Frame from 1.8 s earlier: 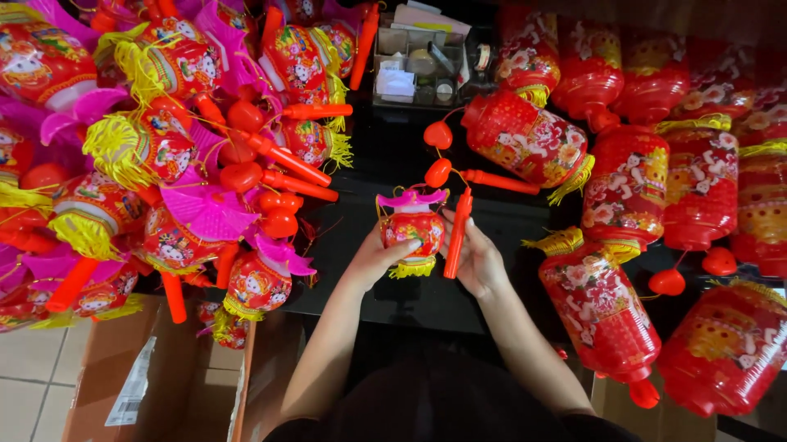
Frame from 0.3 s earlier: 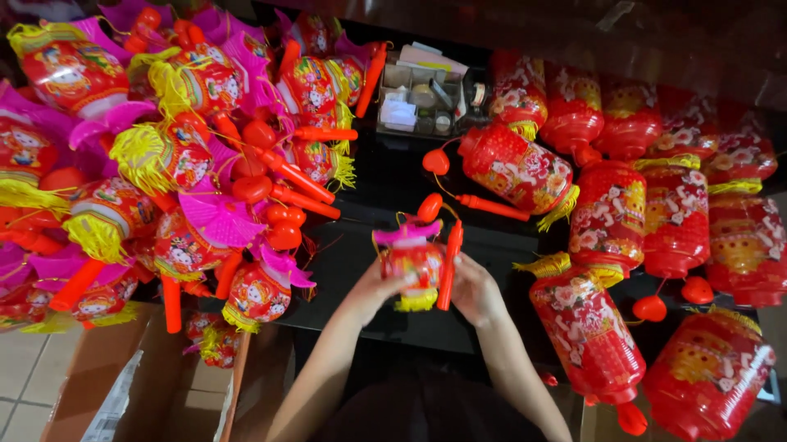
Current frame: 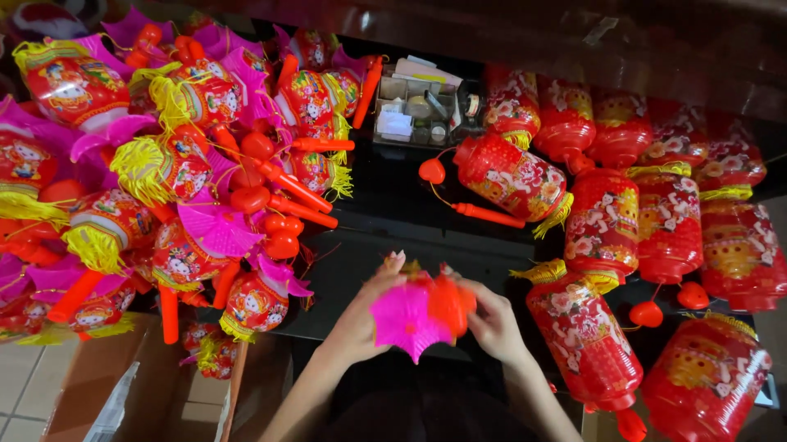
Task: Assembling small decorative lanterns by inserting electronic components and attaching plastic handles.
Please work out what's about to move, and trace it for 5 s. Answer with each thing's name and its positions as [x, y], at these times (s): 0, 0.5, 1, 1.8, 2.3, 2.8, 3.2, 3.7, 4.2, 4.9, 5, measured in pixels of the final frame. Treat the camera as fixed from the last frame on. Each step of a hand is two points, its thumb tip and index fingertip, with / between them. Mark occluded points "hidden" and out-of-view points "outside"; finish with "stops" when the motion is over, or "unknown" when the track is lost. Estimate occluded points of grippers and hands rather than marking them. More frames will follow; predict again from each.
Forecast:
small red lantern with pink roof and yellow tassel: [412, 313] [412, 312] [408, 301] [372, 226] stops
red plastic handle tube: [450, 302] [452, 303] [466, 307] [457, 264] [462, 266] [460, 263] [456, 270] [437, 283] [479, 212] [439, 251] [442, 247]
left hand: [415, 330]/[409, 279] [399, 336]/[414, 319] [421, 349]/[418, 289] [439, 308]/[432, 281] [463, 237]/[468, 227] [446, 237]/[448, 228] [428, 221]/[438, 221] [420, 219]/[432, 222] [424, 220]/[437, 226] stops
right hand: [455, 304]/[450, 284] [451, 342]/[444, 315] [459, 312]/[462, 286] [460, 261]/[453, 242] [462, 268]/[457, 249] [462, 278]/[469, 267] [453, 281]/[464, 271] [425, 285]/[428, 269] [482, 205]/[481, 203] [425, 262]/[437, 243] [428, 259]/[439, 238]

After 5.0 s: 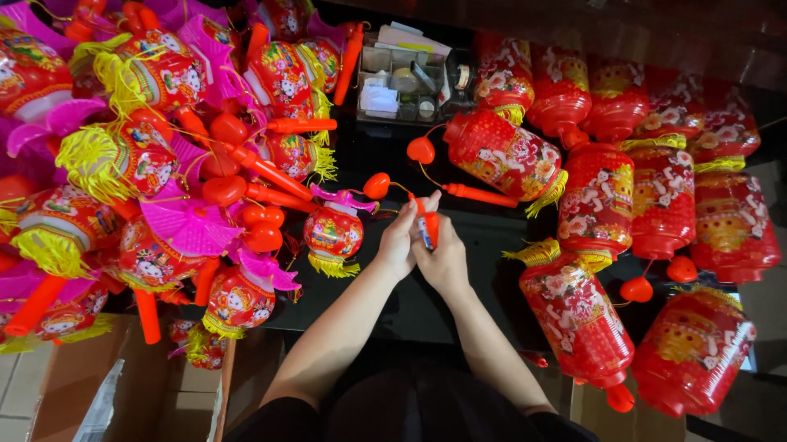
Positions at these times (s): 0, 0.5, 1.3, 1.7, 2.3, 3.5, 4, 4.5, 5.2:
red plastic handle tube: [432, 228] [438, 207] [441, 247] [437, 245] [443, 247] [440, 243] [442, 241] [439, 238] [437, 237]
pair of blue and white batteries: [423, 231] [436, 215] stops
left hand: [418, 201]/[430, 202] [406, 194]/[420, 196] [420, 212]/[427, 207] stops
right hand: [417, 241]/[429, 219] [429, 219]/[443, 197] [432, 252]/[437, 249] [433, 248]/[433, 253] [439, 254]/[447, 248] [437, 251]/[443, 246] [438, 246]/[446, 243] [438, 245]/[446, 238] [422, 249]/[441, 231]

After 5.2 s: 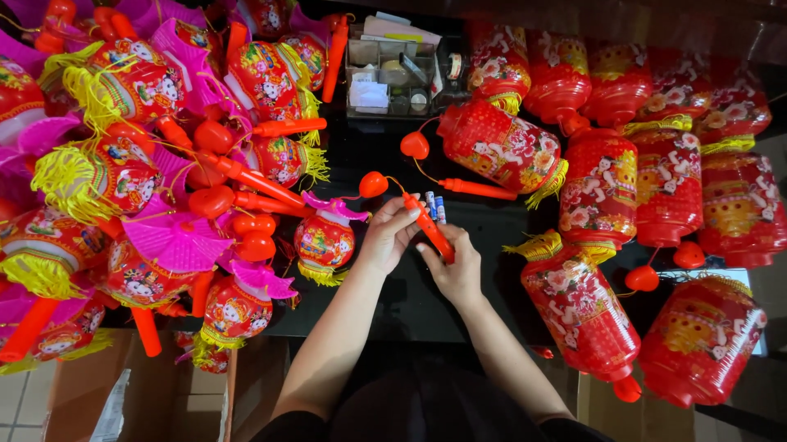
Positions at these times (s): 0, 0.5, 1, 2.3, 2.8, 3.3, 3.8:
small red lantern with pink roof and yellow tassel: [325, 239] [325, 239] [325, 239] [325, 239] [423, 254] [364, 323] [186, 384]
red plastic handle tube: [434, 235] [435, 237] [437, 238] [444, 239] [451, 241] [414, 252] [205, 352]
left hand: [417, 210]/[414, 199] [418, 212]/[416, 199] [421, 216]/[420, 201] [434, 233]/[428, 210] [397, 338]/[399, 327] [373, 355]/[348, 303] [182, 398]/[145, 396]
right hand: [420, 247]/[438, 229] [426, 246]/[441, 230] [426, 246]/[440, 231] [438, 243]/[449, 235] [480, 270]/[483, 256] [415, 268]/[405, 264] [208, 368]/[202, 356]

